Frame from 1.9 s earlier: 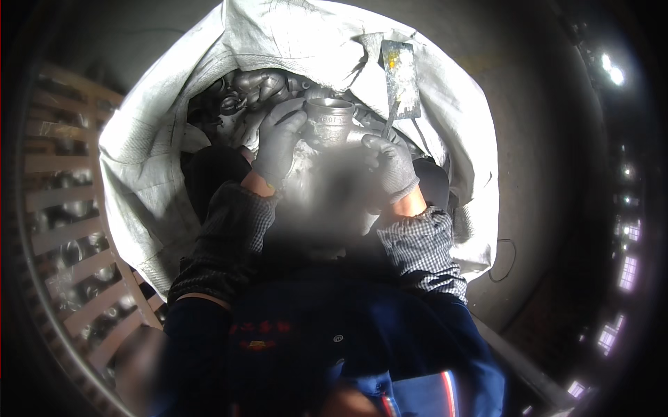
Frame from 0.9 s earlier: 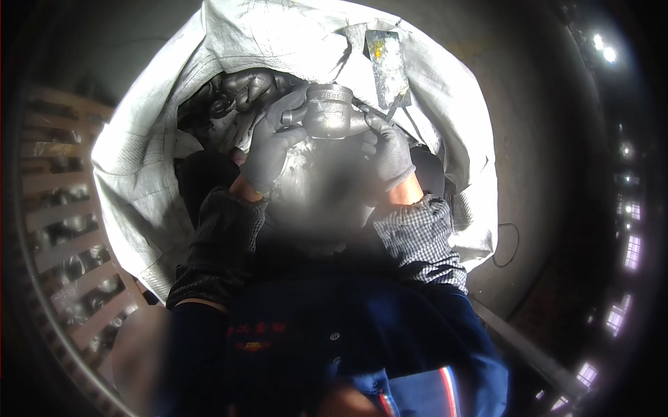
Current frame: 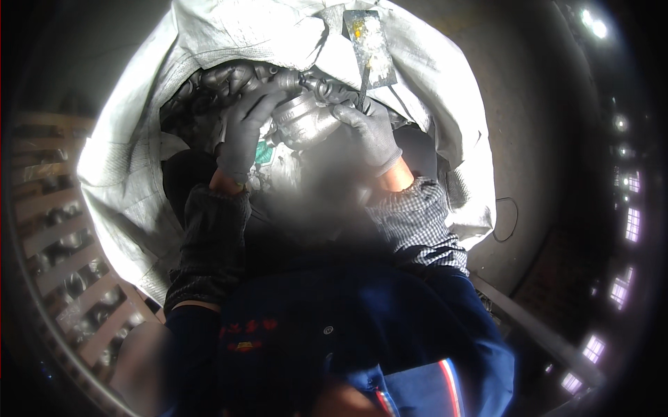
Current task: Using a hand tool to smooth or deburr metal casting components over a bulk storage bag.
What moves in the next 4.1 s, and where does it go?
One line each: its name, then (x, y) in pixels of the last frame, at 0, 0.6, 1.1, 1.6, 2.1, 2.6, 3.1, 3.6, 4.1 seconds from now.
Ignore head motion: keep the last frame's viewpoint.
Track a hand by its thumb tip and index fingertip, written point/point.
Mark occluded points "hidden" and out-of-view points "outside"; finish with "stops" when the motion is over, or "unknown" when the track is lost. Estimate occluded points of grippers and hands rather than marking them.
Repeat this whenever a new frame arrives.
silver metal valve casting: (304, 120) (289, 124) (286, 128) (288, 124) stops
thin flat metal hand tool: (363, 90) (332, 111) (313, 126) (322, 136) (313, 130) (309, 128) (313, 127) (313, 132) (316, 136)
left hand: (273, 97)/(280, 89) (271, 101)/(281, 104) (265, 104)/(277, 101) (272, 108)/(278, 113) (271, 104)/(278, 110) (264, 101)/(277, 99) (265, 105)/(276, 104) stops
right hand: (339, 109)/(334, 100) (347, 137)/(345, 106) (342, 157)/(327, 135) (346, 148)/(333, 135) (343, 152)/(330, 135) (338, 156)/(324, 136) (343, 152)/(331, 134) stops

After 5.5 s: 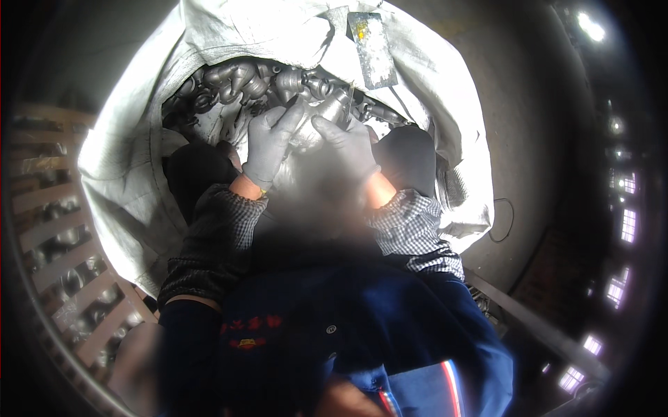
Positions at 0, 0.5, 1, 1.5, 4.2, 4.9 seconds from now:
thin flat metal hand tool: (349, 108) (363, 96) (374, 94) (383, 95) (342, 114) (324, 121)
left hand: (297, 106)/(299, 124) (291, 102)/(304, 105) (332, 136)/(322, 99) (324, 138)/(334, 123) (44, 169)/(41, 152) (223, 209)/(216, 205)
right hand: (316, 122)/(318, 110) (340, 115)/(332, 108) (345, 106)/(342, 101) (353, 102)/(350, 99) (338, 131)/(327, 122) (331, 141)/(319, 136)

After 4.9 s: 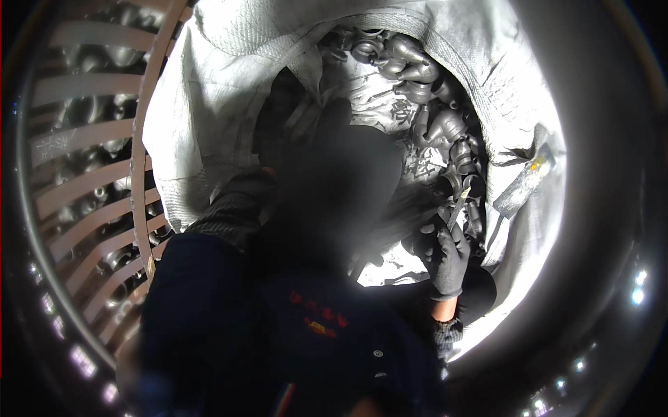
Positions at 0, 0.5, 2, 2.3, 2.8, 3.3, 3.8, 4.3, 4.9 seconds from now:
thin flat metal hand tool: (457, 210) (454, 208) (444, 205) (439, 200) (433, 196) (438, 205) (433, 198) (448, 202) (497, 219)
left hand: (286, 146)/(283, 136) (198, 109)/(193, 105) (258, 79)/(250, 76) (252, 73)/(263, 71) (235, 45)/(248, 47) (279, 60)/(268, 56) (282, 71)/(274, 67) (334, 91)/(336, 69) (442, 130)/(453, 124)
right hand: (446, 231)/(440, 212) (441, 229)/(437, 210) (434, 231)/(431, 209) (429, 226)/(424, 205) (427, 224)/(422, 206) (428, 227)/(423, 210) (423, 228)/(420, 204) (439, 213)/(434, 197) (473, 222)/(477, 200)

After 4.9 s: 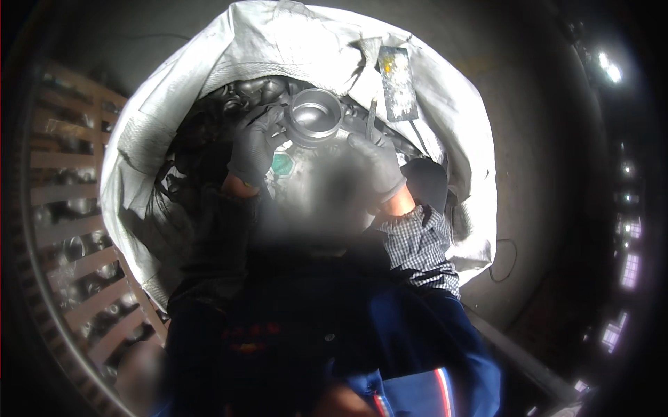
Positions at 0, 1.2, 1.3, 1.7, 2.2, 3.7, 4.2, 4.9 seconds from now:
silver metal valve casting: (314, 119) (327, 130) (326, 135) (334, 156) (323, 140) (335, 141) (334, 149) (347, 145)
thin flat metal hand tool: (371, 120) (386, 127) (383, 128) (373, 133) (336, 149) (361, 135) (372, 125) (405, 131)
left hand: (272, 108)/(278, 99) (296, 122)/(300, 118) (298, 119)/(301, 113) (324, 165)/(334, 158) (308, 147)/(321, 136) (324, 155)/(333, 144) (333, 160)/(339, 149) (317, 129)/(321, 130)
right hand: (352, 137)/(347, 123) (364, 139)/(360, 134) (362, 141)/(359, 136) (356, 154)/(355, 135) (357, 176)/(350, 152) (335, 146)/(354, 128) (352, 143)/(353, 129) (380, 135)/(376, 131)

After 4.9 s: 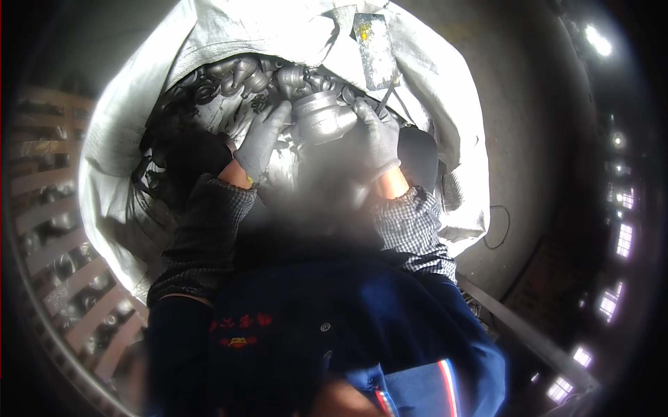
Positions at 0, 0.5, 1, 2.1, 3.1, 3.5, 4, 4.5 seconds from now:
silver metal valve casting: (323, 118) (310, 111) (309, 112) (309, 109) (284, 110) stops
thin flat metal hand tool: (385, 98) (374, 96) (375, 96) (384, 100) (323, 110) (305, 117) (308, 120) (311, 131)
left hand: (288, 104)/(294, 104) (266, 96)/(275, 90) (267, 101)/(274, 94) (255, 99)/(264, 90) (259, 114)/(271, 100) (261, 114)/(274, 99) (257, 116)/(275, 104) (265, 116)/(275, 104)
right hand: (357, 104)/(353, 100) (355, 107)/(349, 108) (358, 105)/(349, 118) (361, 107)/(349, 112) (329, 132)/(328, 106) (325, 141)/(313, 116) (330, 143)/(320, 121) (330, 145)/(321, 136)

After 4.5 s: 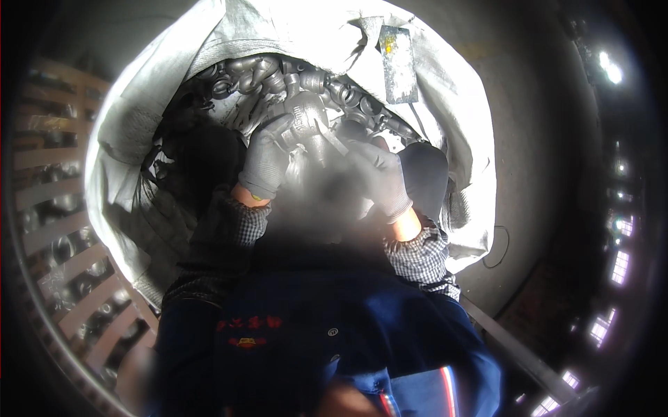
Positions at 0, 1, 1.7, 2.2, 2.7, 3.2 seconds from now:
silver metal valve casting: (308, 120) (309, 125) (309, 127) (313, 130) stops
thin flat metal hand tool: (333, 140) (336, 135) (338, 139) (358, 121) (353, 121) (351, 119)
left hand: (289, 119)/(299, 109) (288, 123)/(296, 115) (291, 125)/(300, 117) (298, 127)/(310, 119) (303, 138)/(313, 128) (297, 131)/(309, 123)
right hand: (351, 156)/(342, 145) (358, 157)/(348, 138) (358, 156)/(349, 139) (341, 138)/(352, 117) (331, 141)/(339, 122) (336, 147)/(340, 129)

